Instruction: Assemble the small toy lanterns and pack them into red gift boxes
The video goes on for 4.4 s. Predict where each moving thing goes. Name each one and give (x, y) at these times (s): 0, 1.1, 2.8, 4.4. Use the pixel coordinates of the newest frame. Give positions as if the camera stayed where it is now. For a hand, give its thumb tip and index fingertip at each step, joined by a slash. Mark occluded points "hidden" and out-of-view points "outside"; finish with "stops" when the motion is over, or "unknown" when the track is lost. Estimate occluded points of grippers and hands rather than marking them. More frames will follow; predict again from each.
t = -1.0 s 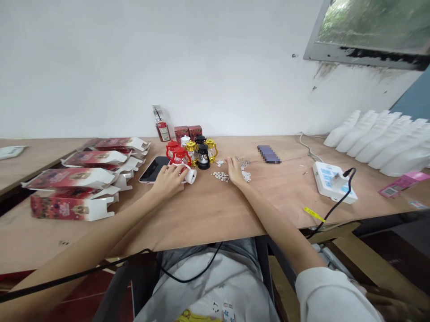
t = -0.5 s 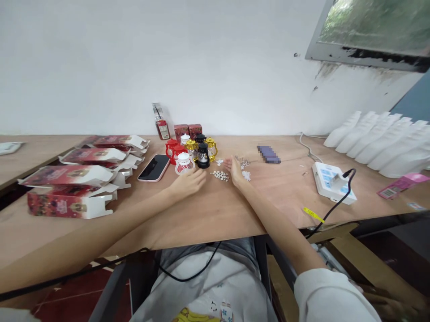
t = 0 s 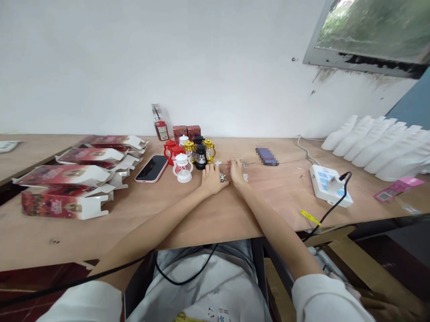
left hand: (228, 181)/(219, 171) (228, 178)/(228, 176) (205, 160)/(214, 160) (213, 153)/(222, 164)
right hand: (231, 161)/(228, 162) (231, 156)/(223, 163) (223, 165)/(222, 165) (221, 164)/(227, 155)

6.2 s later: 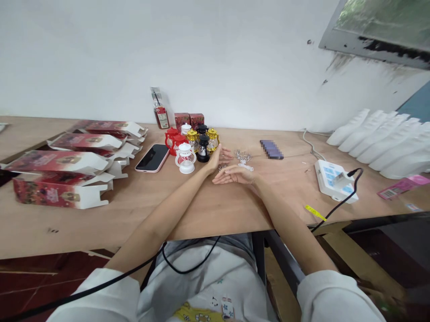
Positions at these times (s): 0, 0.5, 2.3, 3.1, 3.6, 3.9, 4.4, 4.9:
left hand: (219, 141)/(230, 152) (222, 143)/(233, 155) (208, 151)/(219, 152) (210, 150)/(219, 150) stops
right hand: (225, 173)/(219, 178) (227, 168)/(221, 172) (229, 153)/(220, 153) (234, 152)/(225, 152) (235, 152)/(227, 150) (239, 152)/(230, 150) (233, 149)/(224, 151) (232, 152)/(223, 152)

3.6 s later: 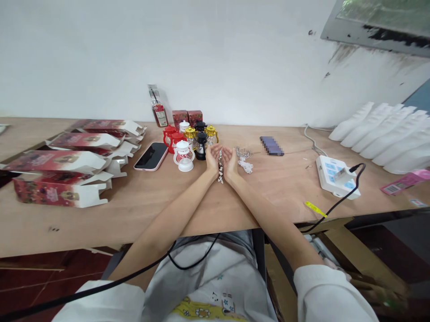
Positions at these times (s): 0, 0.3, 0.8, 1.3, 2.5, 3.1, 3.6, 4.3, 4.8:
pile of small silver button batteries: (220, 172) (221, 171) (220, 172) (221, 173) (220, 172) (221, 174) (220, 173) (219, 167) (218, 162)
left hand: (208, 145)/(218, 146) (211, 145)/(219, 147) (210, 146)/(218, 149) (210, 147)/(219, 148) (209, 145)/(218, 146) (214, 142)/(220, 144) (213, 143)/(220, 147) (216, 137)/(225, 146) (209, 143)/(219, 146)
right hand: (234, 149)/(226, 147) (238, 149)/(230, 147) (233, 146)/(223, 148) (231, 149)/(222, 149) (236, 146)/(227, 146) (232, 143)/(226, 144) (233, 144)/(225, 146) (209, 178)/(213, 159) (207, 168)/(214, 155)

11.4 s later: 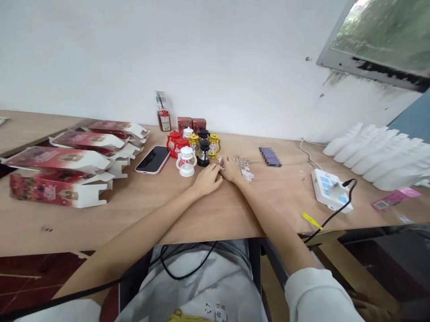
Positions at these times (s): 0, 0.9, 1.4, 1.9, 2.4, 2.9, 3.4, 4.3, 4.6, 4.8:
pile of small silver button batteries: (221, 172) hidden hidden hidden (226, 170) (228, 171) (231, 172) (234, 169) stops
left hand: (220, 177)/(223, 174) (219, 178)/(223, 177) (219, 178)/(223, 178) (218, 177)/(221, 177) (219, 180)/(220, 174) (226, 182)/(222, 165) (234, 177)/(233, 167) (235, 171)/(234, 171) stops
right hand: (219, 165)/(221, 164) (220, 165)/(220, 166) (219, 164)/(220, 166) (218, 161)/(221, 165) (239, 150)/(229, 157) (245, 150)/(235, 152) (249, 153)/(237, 152) (264, 152)/(252, 150) (258, 149)/(248, 150) (256, 150)/(248, 150)

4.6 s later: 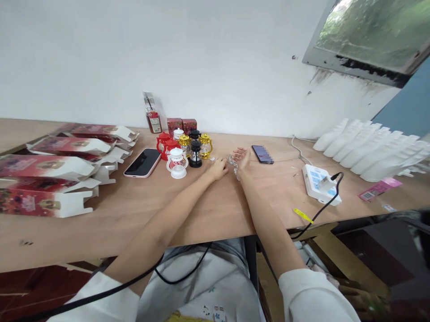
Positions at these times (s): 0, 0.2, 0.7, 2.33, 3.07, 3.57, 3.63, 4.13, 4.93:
pile of small silver button batteries: (226, 167) (224, 168) (221, 169) hidden (223, 165) (217, 171) stops
red gift box: (189, 124) (189, 124) (189, 124) (193, 92) (257, 138) (211, 151) (201, 156) (163, 146) (166, 149)
left hand: (226, 168)/(227, 169) (227, 168)/(226, 168) (228, 168)/(223, 164) (227, 167)/(227, 162) (230, 165)/(220, 159) (226, 167)/(218, 154) (220, 165)/(216, 156) (175, 161)/(179, 151) (183, 158)/(179, 150)
right hand: (250, 148)/(240, 149) (248, 149)/(239, 149) (250, 144)/(244, 144) (191, 92)/(198, 77) (269, 148)/(262, 145) (232, 154)/(229, 145) (224, 161)/(222, 147) (199, 172)/(197, 151) (197, 164)/(197, 166)

